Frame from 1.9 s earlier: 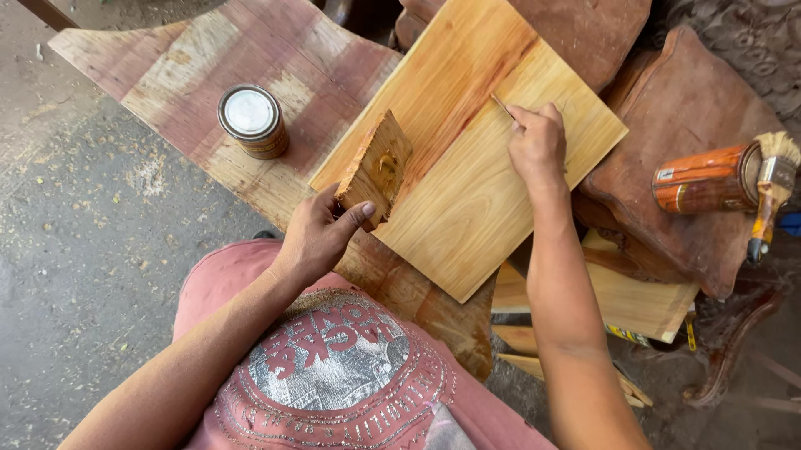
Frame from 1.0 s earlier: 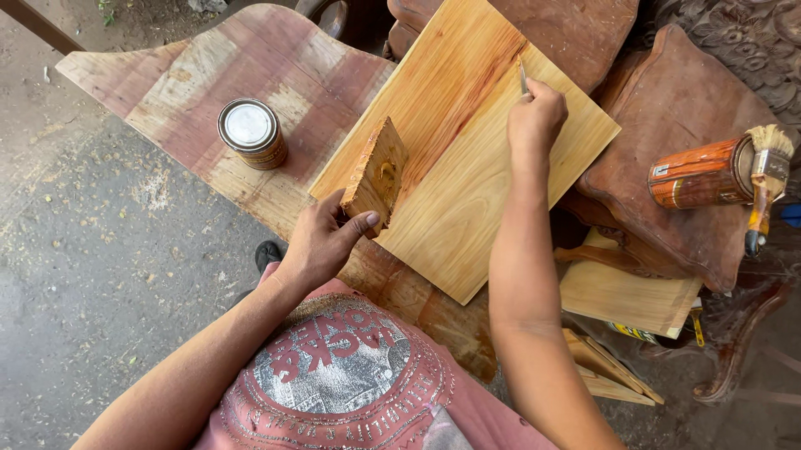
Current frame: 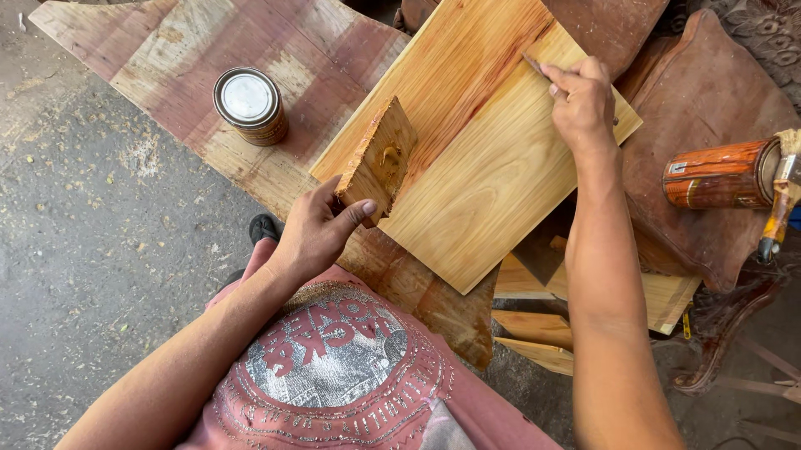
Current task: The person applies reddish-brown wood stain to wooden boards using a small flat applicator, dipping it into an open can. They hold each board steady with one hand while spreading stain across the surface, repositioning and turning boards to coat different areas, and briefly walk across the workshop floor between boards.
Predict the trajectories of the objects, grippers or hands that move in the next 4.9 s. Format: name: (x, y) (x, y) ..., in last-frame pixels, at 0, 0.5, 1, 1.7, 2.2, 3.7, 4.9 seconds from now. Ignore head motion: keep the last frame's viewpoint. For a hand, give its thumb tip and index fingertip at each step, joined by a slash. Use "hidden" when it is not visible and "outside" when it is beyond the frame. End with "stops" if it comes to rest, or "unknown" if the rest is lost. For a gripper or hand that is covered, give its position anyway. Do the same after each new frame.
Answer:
small pointed knife: (548, 76) (565, 48) (558, 75) (558, 57) (555, 57) (555, 57) (540, 69)
left hand: (373, 205)/(361, 199) (368, 195)/(358, 184) (367, 186)/(358, 177) (371, 194)/(358, 186) (370, 193)/(356, 189) (367, 189)/(357, 182) (361, 187)/(354, 178)
right hand: (552, 85)/(544, 68) (578, 61)/(564, 40) (557, 87)/(546, 69) (562, 71)/(556, 50) (560, 62)/(563, 43) (557, 67)/(554, 46) (546, 84)/(540, 64)

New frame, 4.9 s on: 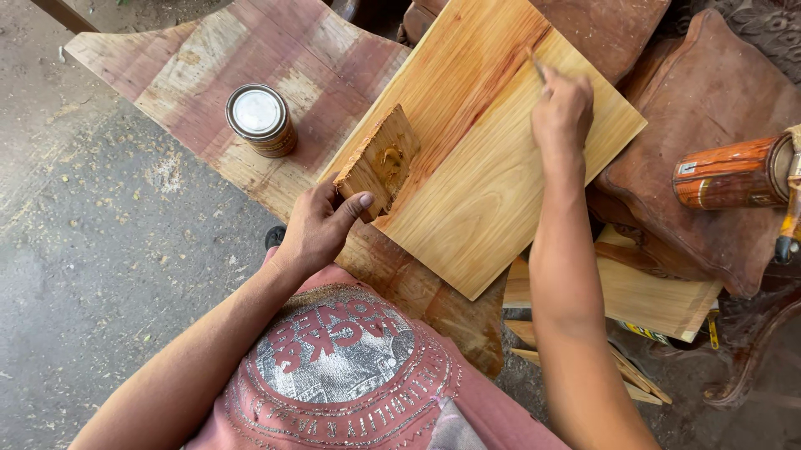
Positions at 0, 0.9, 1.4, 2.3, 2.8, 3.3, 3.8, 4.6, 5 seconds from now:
small wood scrap with orange paste: (379, 161) (171, 65) (370, 185) (300, 154) (290, 176) (326, 178) (362, 171) (305, 154) (287, 127)
small pointed knife: (543, 76) (441, 248) (426, 294) (421, 259) (423, 246) (448, 229) (384, 217) (388, 226) (416, 263)
left hand: (366, 195)/(361, 187) (122, 122)/(141, 102) (316, 195)/(336, 196) (233, 179)/(249, 177) (231, 212)/(247, 204) (273, 215)/(284, 212) (305, 204)/(317, 201) (258, 176)/(273, 174) (267, 138)/(255, 103)
right hand: (550, 90)/(544, 71) (436, 257)/(435, 243) (425, 306)/(432, 293) (424, 271)/(419, 252) (423, 251)/(411, 237) (451, 239)/(448, 220) (393, 231)/(389, 208) (393, 235)/(395, 222) (416, 273)/(422, 259)

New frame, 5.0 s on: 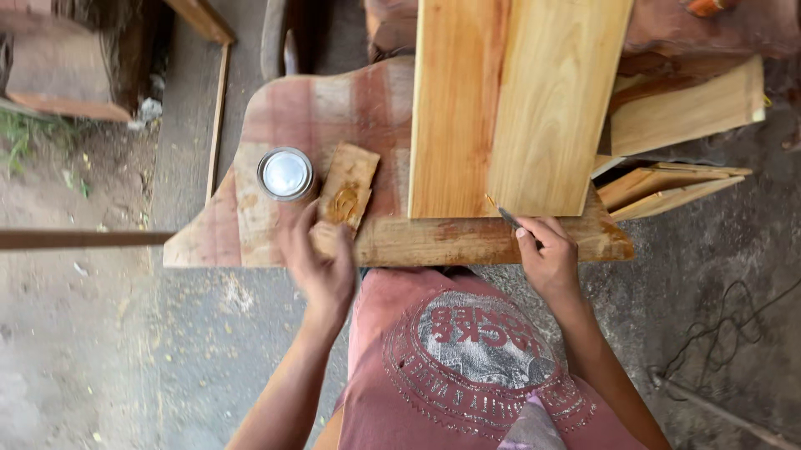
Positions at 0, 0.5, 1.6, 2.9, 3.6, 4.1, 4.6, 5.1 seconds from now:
light wooden panel with reddish streak: (517, 90) (502, 95) (614, 307) (626, 311) (626, 309) (630, 305) (654, 269) (626, 184)
small pointed knife: (513, 221) (568, 298) (648, 355) (649, 355) (612, 352) (607, 341) (688, 286) (659, 152)
left hand: (341, 218)/(313, 199) outside/(417, 24) (465, 258)/(411, 228) (501, 282)/(452, 248) (500, 279)/(449, 246) (502, 273)/(448, 237) (529, 217)/(523, 158) (507, 112)/(503, 68)
right hand: (520, 229)/(515, 215) (569, 310)/(574, 298) (664, 367)/(673, 359) (647, 380)/(659, 359) (616, 383)/(631, 357) (628, 369)/(638, 342) (675, 299)/(696, 279) (681, 176)/(688, 143)

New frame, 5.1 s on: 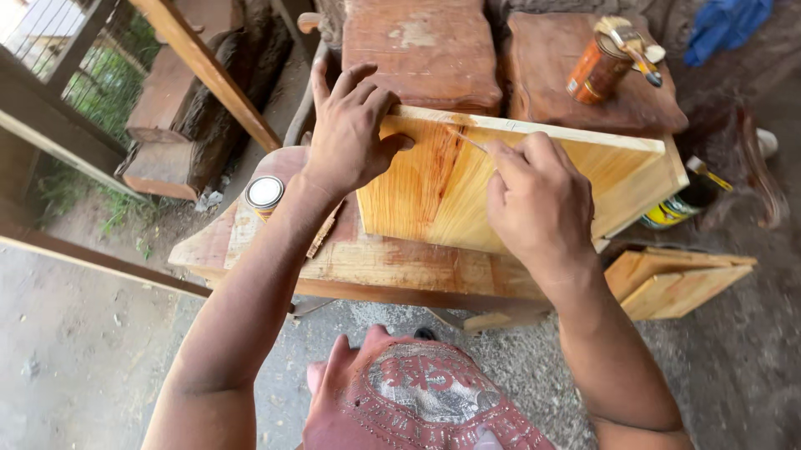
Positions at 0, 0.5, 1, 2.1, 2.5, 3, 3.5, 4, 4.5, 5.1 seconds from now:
light wooden panel with reddish streak: (482, 181) (476, 168) (479, 165) (500, 167) (498, 166) (499, 165) (499, 165) (490, 167) (500, 164) (499, 163)
small pointed knife: (488, 151) (493, 113) (492, 117) (511, 94) (508, 118) (515, 114) (511, 122) (498, 116) (518, 93) (513, 121)
left hand: (407, 145)/(392, 112) (415, 116)/(398, 82) (426, 105)/(411, 70) (438, 105)/(427, 70) (438, 103)/(427, 68) stops
right hand: (513, 170)/(502, 142) (501, 139)/(495, 112) (494, 134)/(495, 107) (527, 108)/(506, 82) (525, 128)/(500, 106) (528, 127)/(507, 104) (526, 128)/(512, 107) (495, 133)/(502, 108) (531, 115)/(513, 88) (530, 123)/(506, 108)

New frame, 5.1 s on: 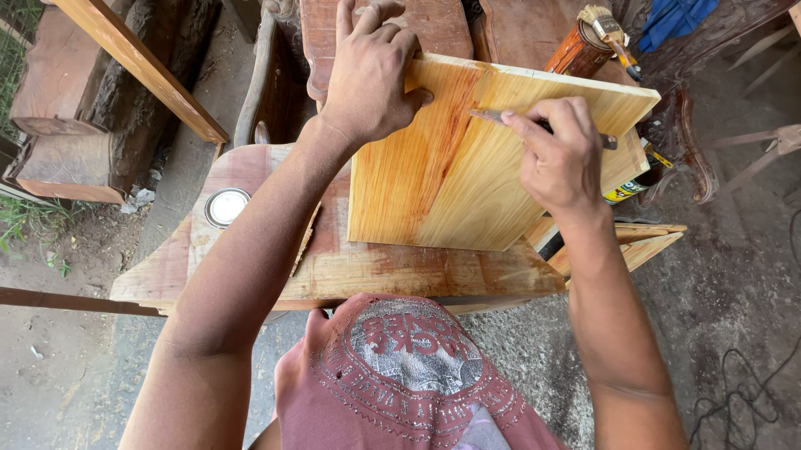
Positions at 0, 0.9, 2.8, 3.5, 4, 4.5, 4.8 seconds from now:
light wooden panel with reddish streak: (479, 155) (480, 157) hidden (399, 158) stops
small wood scrap with orange paste: (307, 238) (307, 238) (307, 238) (307, 238) (279, 265) (286, 264) (287, 264)
small pointed knife: (513, 121) (509, 121) (536, 327) (386, 252) (360, 249) (340, 258) (350, 266)
right hand: (530, 123)/(507, 108) (523, 135)/(504, 117) (541, 339)/(542, 327) (395, 258)/(390, 247) (371, 257)/(359, 244) (356, 276)/(338, 255) (368, 285)/(350, 266)

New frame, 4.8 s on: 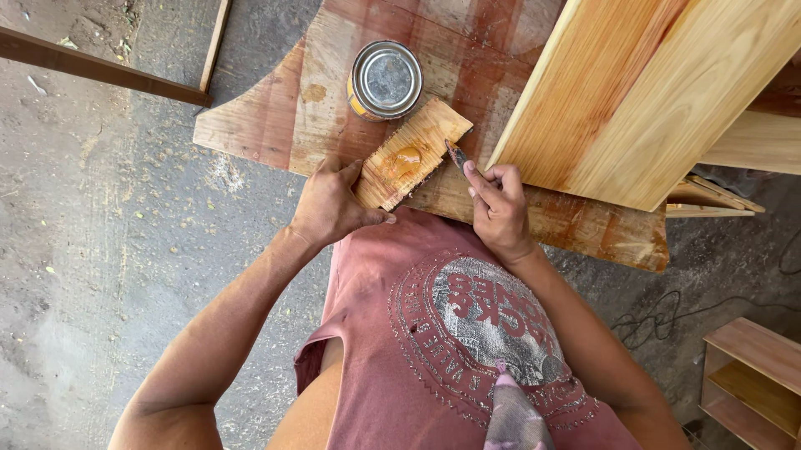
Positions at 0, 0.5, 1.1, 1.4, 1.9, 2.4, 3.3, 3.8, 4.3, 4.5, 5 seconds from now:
small wood scrap with orange paste: (411, 154) (410, 154) (416, 159) (416, 161) (416, 161) (397, 144) (397, 144) (397, 144) hidden hidden hidden
small pointed knife: (462, 161) (461, 139) (495, 164) (490, 167) (473, 157) (481, 234) (476, 204) (473, 183) (422, 276) (437, 246) (398, 338)
left hand: (389, 225)/(368, 163) (390, 224)/(366, 163) (392, 223)/(358, 161) (394, 221)/(359, 161) (391, 220)/(359, 159) (361, 190)/(323, 129) (352, 169)/(297, 113) (342, 181)/(289, 136) (413, 279)/(430, 261) (421, 268)/(439, 251) (448, 256)/(467, 242)
right hand: (471, 190)/(465, 165) (468, 158)/(473, 160) (503, 177)/(504, 158) (496, 180)/(497, 159) (481, 180)/(475, 160) (482, 244)/(482, 233) (457, 181)/(457, 164) (483, 210)/(483, 194) (424, 279)/(427, 272) (432, 254)/(443, 241) (396, 335)/(413, 320)

